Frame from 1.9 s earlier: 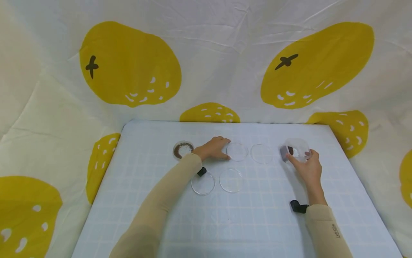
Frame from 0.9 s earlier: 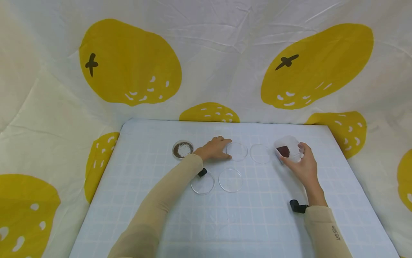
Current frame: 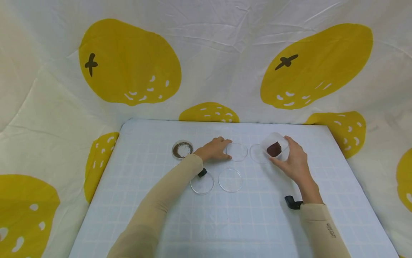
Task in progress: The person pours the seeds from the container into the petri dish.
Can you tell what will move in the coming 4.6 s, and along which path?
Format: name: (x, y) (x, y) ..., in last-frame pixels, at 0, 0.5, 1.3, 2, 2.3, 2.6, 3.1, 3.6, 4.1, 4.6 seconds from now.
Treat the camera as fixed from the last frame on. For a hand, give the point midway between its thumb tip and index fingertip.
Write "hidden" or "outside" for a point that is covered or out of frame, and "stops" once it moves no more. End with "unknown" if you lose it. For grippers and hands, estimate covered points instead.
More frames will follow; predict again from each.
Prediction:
clear plastic seed container: (275, 147) (265, 146) (256, 146) (253, 146) (251, 145) (251, 145) (249, 144) stops
right hand: (279, 148) (269, 148) (258, 147) (253, 147) (252, 147) (251, 147) (248, 148) (247, 148) unknown

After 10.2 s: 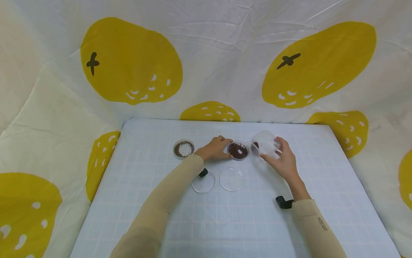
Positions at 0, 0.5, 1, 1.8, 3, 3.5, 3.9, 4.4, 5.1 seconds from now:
clear plastic seed container: (265, 144) (275, 144) (290, 145) (297, 146) stops
right hand: (270, 146) (281, 147) (298, 146) (306, 148) (308, 145) (291, 145) (273, 151) (268, 153) (268, 156)

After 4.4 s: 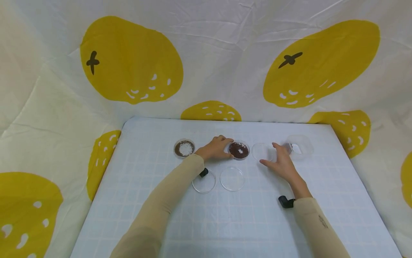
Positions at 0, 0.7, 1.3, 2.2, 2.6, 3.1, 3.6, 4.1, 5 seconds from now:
right hand: (269, 153) (269, 156) (267, 156) (266, 155) (268, 153) (267, 154) (268, 153) (266, 153) (260, 147)

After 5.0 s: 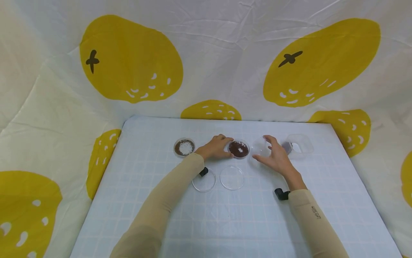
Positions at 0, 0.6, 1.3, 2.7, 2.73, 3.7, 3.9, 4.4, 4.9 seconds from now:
clear petri dish lid: (260, 149) (259, 146) (253, 144) (239, 147) stops
right hand: (260, 146) (254, 145) (247, 144) (237, 147) (237, 147) (235, 149) (235, 148) (239, 148) (251, 153)

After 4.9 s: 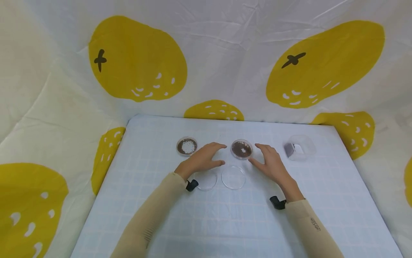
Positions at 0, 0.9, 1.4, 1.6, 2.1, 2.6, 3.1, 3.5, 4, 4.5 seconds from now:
clear plastic seed container: (300, 148) (300, 148) (300, 148) (300, 148) (300, 147) (299, 148) (296, 148) (291, 147) (277, 146) (264, 148)
left hand: (225, 156) (210, 171) (202, 175) stops
right hand: (253, 153) (265, 157) (297, 147) (306, 146) (309, 149) (306, 149) (303, 148) (298, 145) (282, 145) (268, 148)

